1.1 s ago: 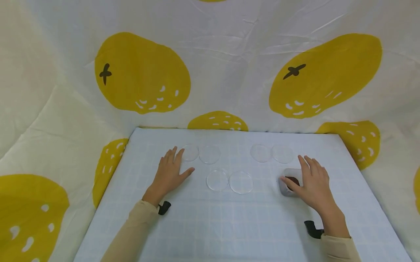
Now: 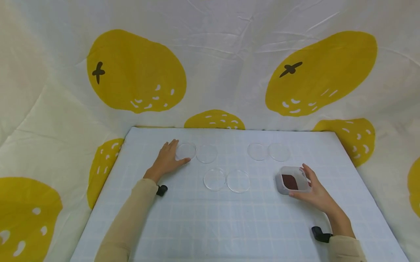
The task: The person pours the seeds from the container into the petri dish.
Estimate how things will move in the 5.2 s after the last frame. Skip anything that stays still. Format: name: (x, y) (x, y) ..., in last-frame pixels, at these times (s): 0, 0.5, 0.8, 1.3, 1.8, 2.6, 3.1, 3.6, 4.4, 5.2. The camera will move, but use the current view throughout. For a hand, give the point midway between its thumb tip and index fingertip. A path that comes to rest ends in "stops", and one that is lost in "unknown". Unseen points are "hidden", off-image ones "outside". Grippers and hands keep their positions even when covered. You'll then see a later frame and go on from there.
clear square plastic container of brown seeds: (291, 180) (291, 180) (290, 179) (289, 180) (283, 172) (257, 157) (237, 150) (228, 147) (211, 143) (199, 141)
right hand: (299, 179) (296, 179) (296, 180) (295, 180) (288, 172) (261, 158) (242, 151) (231, 146) (213, 141) (203, 141)

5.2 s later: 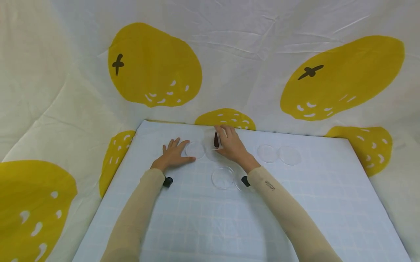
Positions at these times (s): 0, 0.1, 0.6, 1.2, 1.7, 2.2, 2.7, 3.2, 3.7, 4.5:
clear square plastic container of brown seeds: (214, 139) (213, 139) (209, 139) (207, 138) (206, 138) stops
right hand: (215, 139) (214, 139) (209, 137) (205, 135) (202, 136) (202, 135) stops

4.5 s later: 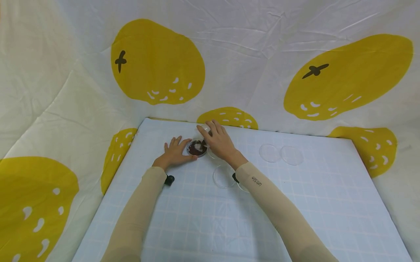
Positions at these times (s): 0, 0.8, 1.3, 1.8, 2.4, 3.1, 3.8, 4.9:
clear square plastic container of brown seeds: (205, 136) (206, 135) (206, 135) (207, 135) (208, 135) (223, 139) (243, 143) (273, 155)
right hand: (201, 133) (201, 132) (201, 132) (205, 130) (209, 134) (222, 137) (246, 142) (279, 155)

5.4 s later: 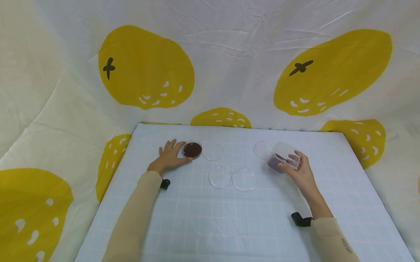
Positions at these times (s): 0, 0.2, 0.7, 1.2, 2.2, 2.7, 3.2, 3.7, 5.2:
clear square plastic container of brown seeds: (282, 158) (289, 159) (305, 163) (313, 165) stops
right hand: (291, 157) (299, 159) (314, 163) (320, 166) (323, 167) (330, 162) (307, 151) (275, 145) (219, 147)

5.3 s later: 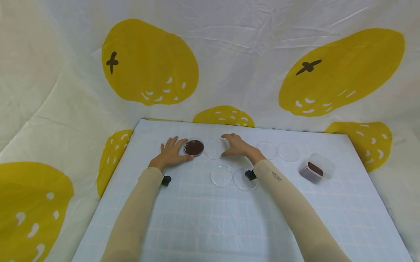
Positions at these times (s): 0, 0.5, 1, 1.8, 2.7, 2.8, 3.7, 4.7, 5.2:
clear round petri dish lid: (214, 149) (214, 150) (214, 149) (215, 149) (214, 146) (214, 146) (207, 140) (199, 139) (195, 140)
right hand: (221, 146) (219, 150) (219, 150) (217, 148) (213, 144) (213, 144) (205, 139) (197, 137) (192, 139)

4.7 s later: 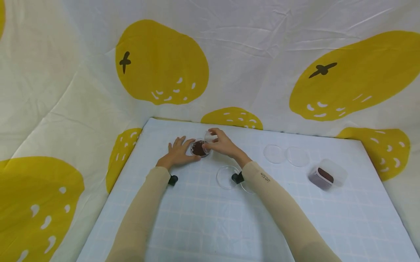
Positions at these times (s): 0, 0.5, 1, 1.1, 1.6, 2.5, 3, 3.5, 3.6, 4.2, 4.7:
clear round petri dish lid: (207, 140) (203, 141) (200, 143) (200, 144) (199, 146) (198, 147) (199, 147) stops
right hand: (205, 138) (200, 139) (197, 142) (196, 143) (195, 145) (195, 147) (196, 146) (203, 143) (205, 144) (228, 154) (250, 167)

